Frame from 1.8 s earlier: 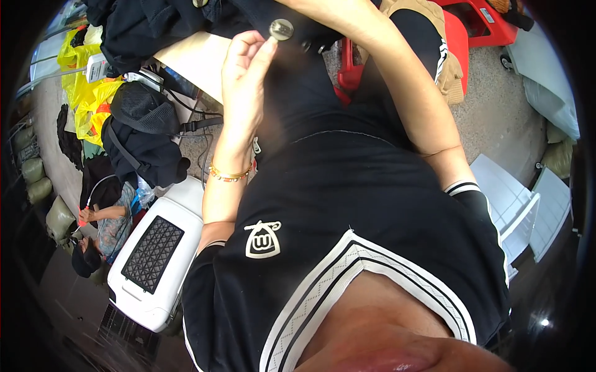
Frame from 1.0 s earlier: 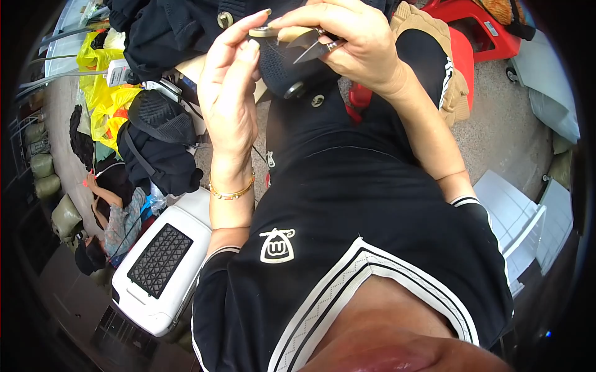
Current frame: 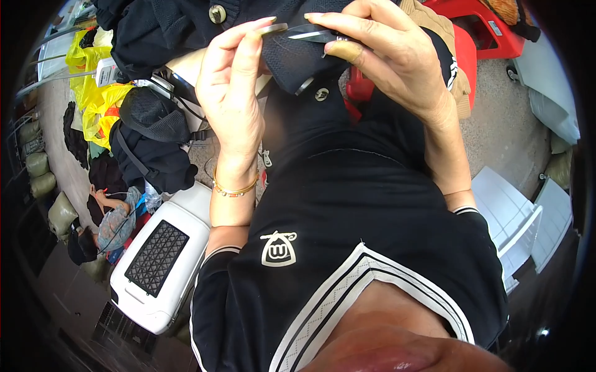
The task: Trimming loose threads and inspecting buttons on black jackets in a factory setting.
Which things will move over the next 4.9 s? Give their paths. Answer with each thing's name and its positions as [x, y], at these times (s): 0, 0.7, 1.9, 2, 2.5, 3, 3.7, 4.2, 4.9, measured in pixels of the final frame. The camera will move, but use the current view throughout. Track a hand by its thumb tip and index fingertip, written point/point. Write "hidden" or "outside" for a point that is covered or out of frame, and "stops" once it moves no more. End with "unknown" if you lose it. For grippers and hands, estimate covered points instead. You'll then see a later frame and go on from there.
black knit jacket with buttons: [222, 20] [223, 18] [223, 24] [225, 23] [236, 22] [239, 14] [196, 20] [216, 16] [216, 24]
small thread snips: [323, 35] [319, 33] [320, 40] [319, 37] hidden hidden [308, 26] [329, 10] [323, 33]
left hand: [252, 41]/[261, 21] [259, 34]/[270, 17] [269, 44]/[278, 25] [260, 39]/[263, 15] [253, 52]/[237, 27] [245, 53]/[213, 19] [251, 46]/[233, 5] [259, 42]/[259, 14] [255, 36]/[260, 21]
right hand: [334, 49]/[317, 11] [331, 46]/[315, 13] [332, 52]/[312, 20] [320, 49]/[308, 28] outside outside [299, 25]/[258, 1] [294, 20]/[293, 9] [333, 52]/[314, 15]

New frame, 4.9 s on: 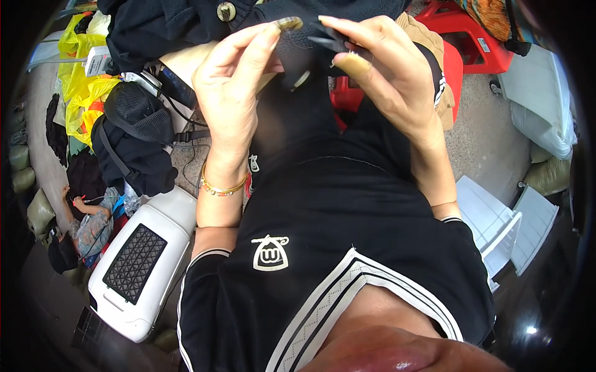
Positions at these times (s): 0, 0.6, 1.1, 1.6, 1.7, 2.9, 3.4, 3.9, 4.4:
black knit jacket with buttons: [228, 19] [225, 21] [229, 23] [222, 25] [199, 29] hidden outside outside outside
small thread snips: [335, 42] [324, 43] [327, 45] [327, 39] [337, 35] outside hidden hidden hidden
left hand: [267, 36]/[273, 22] [277, 45]/[281, 26] [275, 45]/[282, 28] [271, 40]/[279, 25] [254, 33]/[266, 18] unknown
right hand: [341, 61]/[329, 23] [332, 60]/[316, 24] [336, 60]/[323, 27] [329, 55]/[321, 19] [312, 43]/[310, 17] unknown

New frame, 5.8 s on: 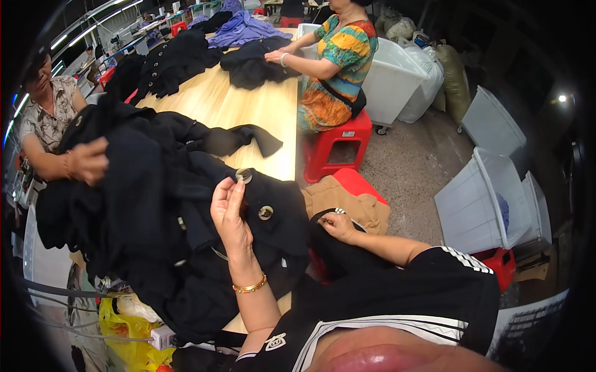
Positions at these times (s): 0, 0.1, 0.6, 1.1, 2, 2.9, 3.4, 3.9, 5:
black knit jacket with buttons: [253, 228] [256, 227] [256, 225] [253, 232] [252, 245] [263, 248] stops
small thread snips: hidden hidden hidden hidden [328, 183] [291, 166] [293, 156] [284, 180] [283, 185]
left hand: [239, 183]/[234, 177] [242, 183]/[237, 178] [240, 183]/[236, 179] [238, 184]/[233, 180] [239, 189]/[228, 176] [264, 192]/[245, 168] [262, 191]/[252, 176] [264, 192]/[252, 176] [267, 193]/[257, 176]
right hand: [321, 223]/[322, 220] [321, 222]/[322, 220] [321, 222]/[321, 220] [320, 223]/[321, 220] [313, 188]/[308, 178] [271, 175]/[261, 168] [283, 167]/[272, 143] [287, 188]/[281, 174] [289, 192]/[281, 179]

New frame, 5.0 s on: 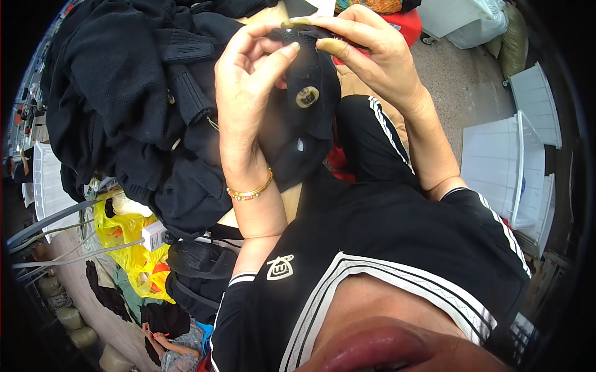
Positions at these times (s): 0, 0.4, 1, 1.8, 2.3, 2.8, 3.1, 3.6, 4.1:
small thread snips: [321, 34] [323, 39] [332, 58] [329, 42] [323, 48] [323, 48] [339, 42] [352, 41] [341, 47]
left hand: [292, 48]/[280, 25] [295, 52]/[284, 28] [248, 31]/[231, 10] [267, 41]/[268, 19] [280, 42]/[279, 19] [281, 43]/[280, 19] [274, 40]/[276, 18] [294, 56]/[300, 30] [282, 38]/[285, 22]
right hand: [328, 49]/[321, 23] [322, 48]/[315, 26] [307, 76]/[302, 60] [330, 60]/[322, 26] [330, 66]/[322, 33] [327, 65]/[319, 34] [331, 57]/[325, 28] [330, 60]/[324, 47] [333, 67]/[329, 41]

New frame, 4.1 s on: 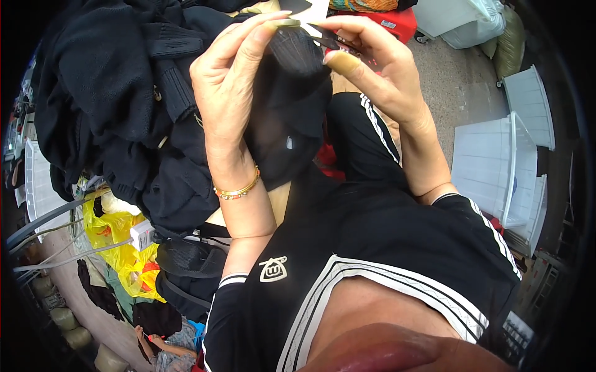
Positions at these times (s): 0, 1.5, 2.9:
small thread snips: [333, 42] [323, 36] [341, 31]
right hand: [325, 63]/[322, 36] [327, 56]/[325, 26] [341, 45]/[336, 20]

